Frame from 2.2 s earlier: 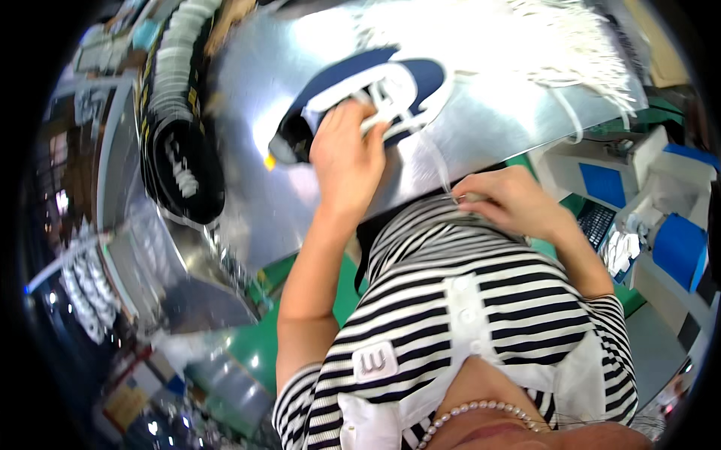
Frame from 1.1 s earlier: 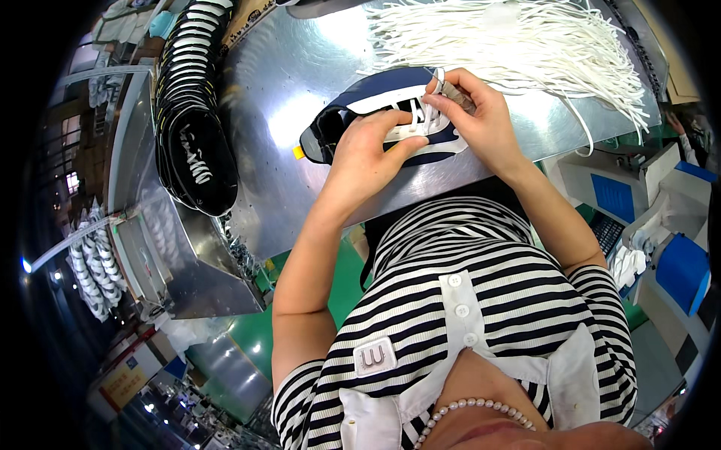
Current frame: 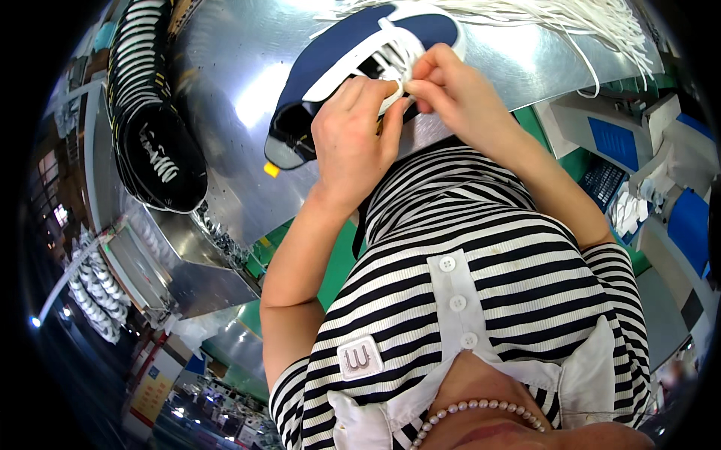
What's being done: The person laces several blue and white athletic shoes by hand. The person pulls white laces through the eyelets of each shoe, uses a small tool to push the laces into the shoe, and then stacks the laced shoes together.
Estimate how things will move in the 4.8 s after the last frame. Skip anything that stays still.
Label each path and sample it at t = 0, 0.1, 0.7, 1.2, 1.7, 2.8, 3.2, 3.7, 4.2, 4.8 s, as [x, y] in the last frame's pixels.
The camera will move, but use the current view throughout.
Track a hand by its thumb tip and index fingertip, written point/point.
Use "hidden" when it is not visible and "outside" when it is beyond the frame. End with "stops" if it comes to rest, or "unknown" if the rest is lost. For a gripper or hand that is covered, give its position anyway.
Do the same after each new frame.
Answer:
navy and white athletic shoe: [360, 79] [360, 75] [330, 83] [301, 95] [272, 99] [250, 100] [245, 98] [203, 85] [206, 95] [177, 105]
white shoelace: [403, 70] [404, 81] [382, 101] [321, 78] [303, 81] [292, 79] [286, 88] [222, 102] [232, 98] [152, 94]
small lacing awl: [444, 91] [444, 95] [389, 53] [398, 26] [348, 23] [339, 3] outside [265, 231] [342, 95] [278, 57]
left hand: [401, 103]/[392, 95] [396, 105]/[390, 99] [378, 110]/[376, 104] [356, 98]/[298, 57] [332, 67]/[288, 58] [283, 88]/[249, 61] [270, 102]/[238, 60] [209, 58]/[220, 42] [236, 147]/[204, 112] [258, 105]/[226, 96]
right hand: [418, 92]/[425, 82] [432, 102]/[438, 87] [374, 57]/[368, 48] [370, 53]/[361, 43] [330, 44]/[327, 33] [327, 38]/[327, 24] [310, 17]/outside [251, 193]/[210, 204] [291, 115]/[307, 103] [243, 77]/[265, 56]

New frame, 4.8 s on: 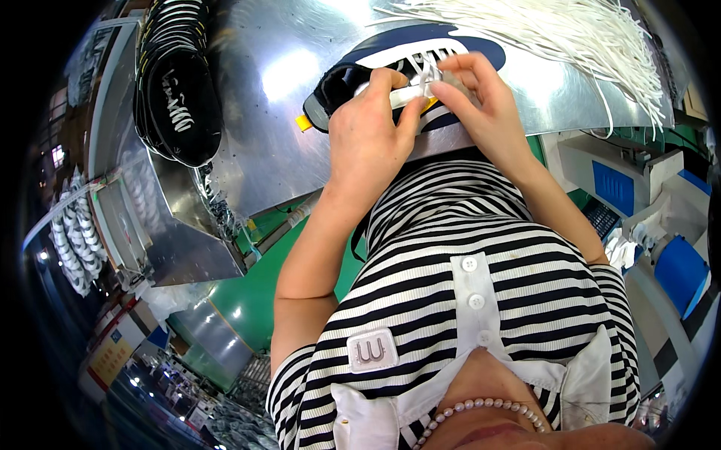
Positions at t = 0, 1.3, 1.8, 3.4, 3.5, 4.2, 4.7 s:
navy and white athletic shoe: [403, 79] [407, 97] [414, 88] [189, 109] stops
white shoelace: [428, 72] [435, 92] [417, 85] [182, 118] stops
small lacing awl: [457, 85] [471, 57] [454, 57] outside outside [468, 22] [434, 67]
navy and white athletic shoe: hidden hidden hidden outside hidden [387, 102] [369, 109]
left hand: [426, 103]/[399, 85] [403, 91]/[383, 62] [384, 89]/[363, 60] outside outside [318, 131]/[309, 127] [394, 60]/[409, 85]
right hand: [436, 85]/[441, 77] [442, 62]/[439, 47] [440, 64]/[441, 56] outside [488, 0]/outside unknown

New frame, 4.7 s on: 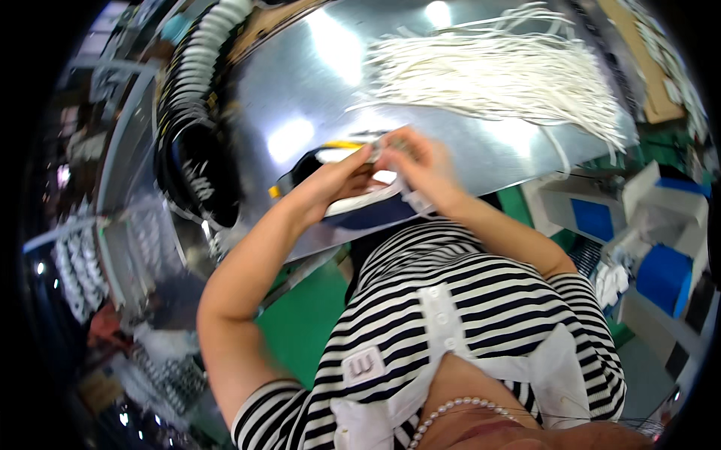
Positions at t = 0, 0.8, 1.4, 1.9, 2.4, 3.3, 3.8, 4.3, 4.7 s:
small lacing awl: [400, 147] [418, 157] [430, 149] [432, 132] [439, 78] [431, 125] [435, 146] [438, 164] [446, 140]
navy and white athletic shoe: [351, 186] [358, 157] [360, 152] [337, 165] [354, 145] [361, 161] [367, 154] [368, 151] [370, 158]
white shoelace: [400, 180] [409, 178] [402, 174] [394, 180] [397, 167] [411, 155] [399, 137] [392, 142] [396, 145]
left hand: [369, 145]/[384, 161] [384, 147]/[384, 138] [388, 150]/[390, 141] [364, 151]/[377, 148] [377, 172]/[365, 149] [371, 176]/[366, 160] [393, 151]/[380, 151] [387, 144]/[375, 148] [387, 169]/[388, 152]
right hand: [388, 154]/[383, 149] [404, 155]/[403, 154] [417, 147]/[420, 144] [421, 139]/[420, 122] [416, 85]/[424, 83] [408, 135]/[404, 131] [404, 103]/[407, 102] [419, 163]/[424, 159] [397, 160]/[406, 154]

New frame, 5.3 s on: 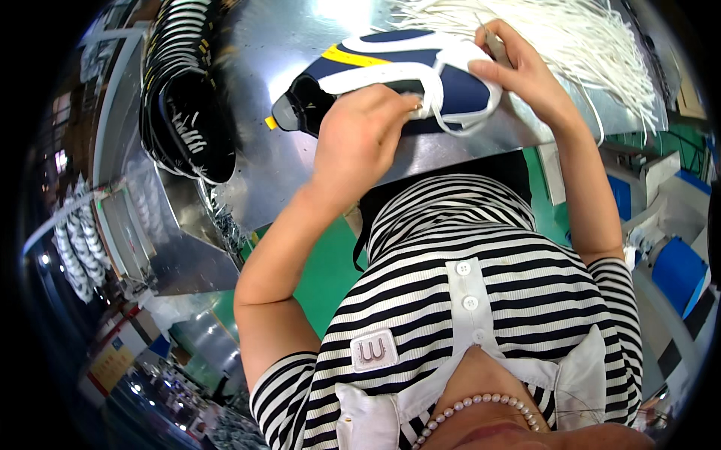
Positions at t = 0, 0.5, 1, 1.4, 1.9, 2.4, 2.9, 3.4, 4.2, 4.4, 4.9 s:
small lacing awl: [497, 47] [557, 139] [501, 51] [489, 60] [487, 66] [550, 80] [564, 81] [497, 78] [497, 93] hidden hidden
navy and white athletic shoe: [389, 81] [346, 91] [340, 78] [347, 93] [381, 84] [472, 84] [472, 82] [418, 85] [419, 91] [421, 93] [425, 97]
white shoelace: [448, 118] [438, 135] [422, 135] [426, 148] [435, 142] [309, 78] [500, 99] [465, 100] [468, 108] [459, 109] [463, 113]
left hand: [403, 123]/[411, 107] [400, 120]/[393, 103] [385, 81]/[395, 87] [421, 94]/[419, 99] [401, 79]/[404, 79] [161, 120]/[161, 117] [458, 60]/[452, 55] [427, 96]/[414, 96] [442, 80]/[431, 76] [440, 89]/[438, 88] [436, 89]/[441, 104]
right hand: [476, 65]/[479, 50] [521, 164]/[524, 128] [463, 58]/[474, 33] [448, 66]/[462, 49] [453, 68]/[453, 63] [526, 74]/[515, 68] [533, 66]/[533, 54] [468, 78]/[465, 64] [477, 88]/[479, 89] [461, 86]/[469, 83] [466, 82]/[472, 82]

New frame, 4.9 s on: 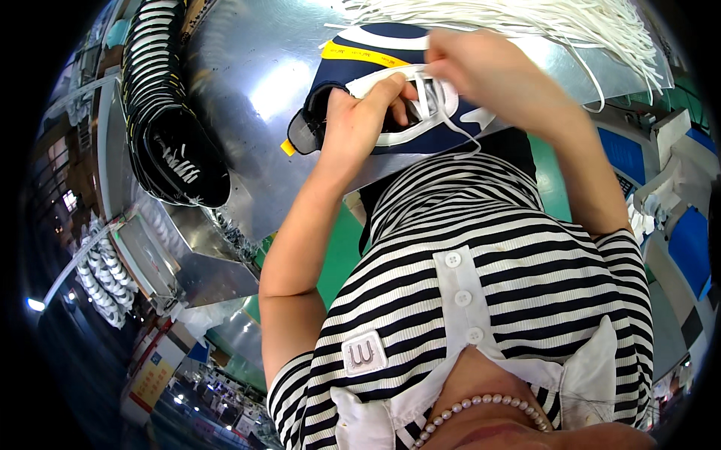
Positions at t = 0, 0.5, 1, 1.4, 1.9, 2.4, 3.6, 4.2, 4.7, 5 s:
small lacing awl: hidden hidden hidden [455, 103] [449, 96] [441, 88] [435, 65] [419, 67] [442, 90] [460, 76]
navy and white athletic shoe: [392, 90] [392, 90] [396, 97] [389, 88] [387, 87] [381, 96] [384, 107] [382, 110] [393, 108] [383, 107]
white shoelace: [434, 101] [434, 97] [430, 103] [423, 88] [412, 87] [411, 105] [426, 117] [417, 115] [429, 119] [410, 121]
left hand: [402, 80]/[411, 95] [410, 85]/[408, 75] [363, 153]/[355, 146] [399, 117]/[389, 107] [403, 113]/[386, 102] [404, 124]/[395, 120] [409, 144]/[405, 140] [394, 98]/[365, 79] [394, 107]/[372, 85] [389, 109]/[369, 80]
right hand: [433, 66]/[442, 63] [413, 44]/[415, 37] [422, 33]/[426, 38] [446, 114]/[440, 96] [430, 110]/[435, 100] [428, 98]/[419, 82] [403, 68]/[391, 60] [393, 81]/[388, 70] [429, 98]/[434, 88] [396, 99]/[403, 79]

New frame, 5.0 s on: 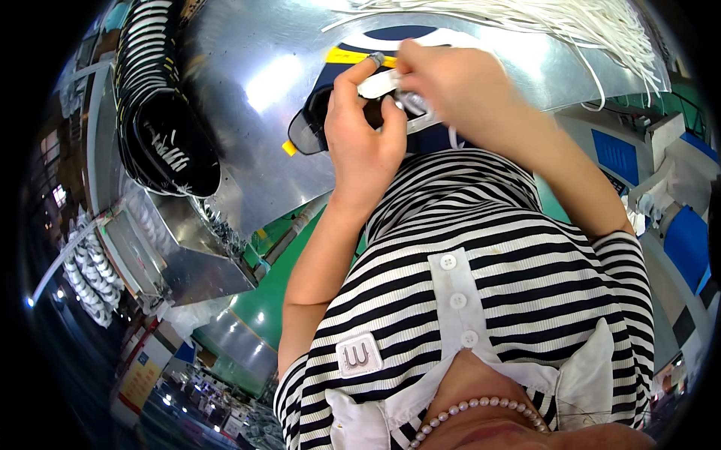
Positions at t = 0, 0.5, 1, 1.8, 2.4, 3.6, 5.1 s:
small lacing awl: [468, 65] [496, 47] [491, 115] [457, 52] [472, 94] hidden [444, 35]
navy and white athletic shoe: [389, 92] [403, 72] [411, 47] [380, 58] [384, 63] [388, 82] [373, 82]
white shoelace: [417, 106] [426, 71] [452, 56] [418, 45] [423, 61] [427, 71] [399, 79]
left hand: [394, 95]/[375, 63] [400, 89]/[367, 64] [428, 90]/[420, 69] [419, 76]/[398, 66] [425, 89]/[407, 78] [418, 114]/[406, 89] [374, 75]/[342, 49]
right hand: [404, 84]/[411, 64] [469, 36]/[472, 31] [459, 124]/[461, 131] [434, 49]/[441, 37] [445, 90]/[452, 87] [443, 5]/outside [425, 41]/[419, 25]

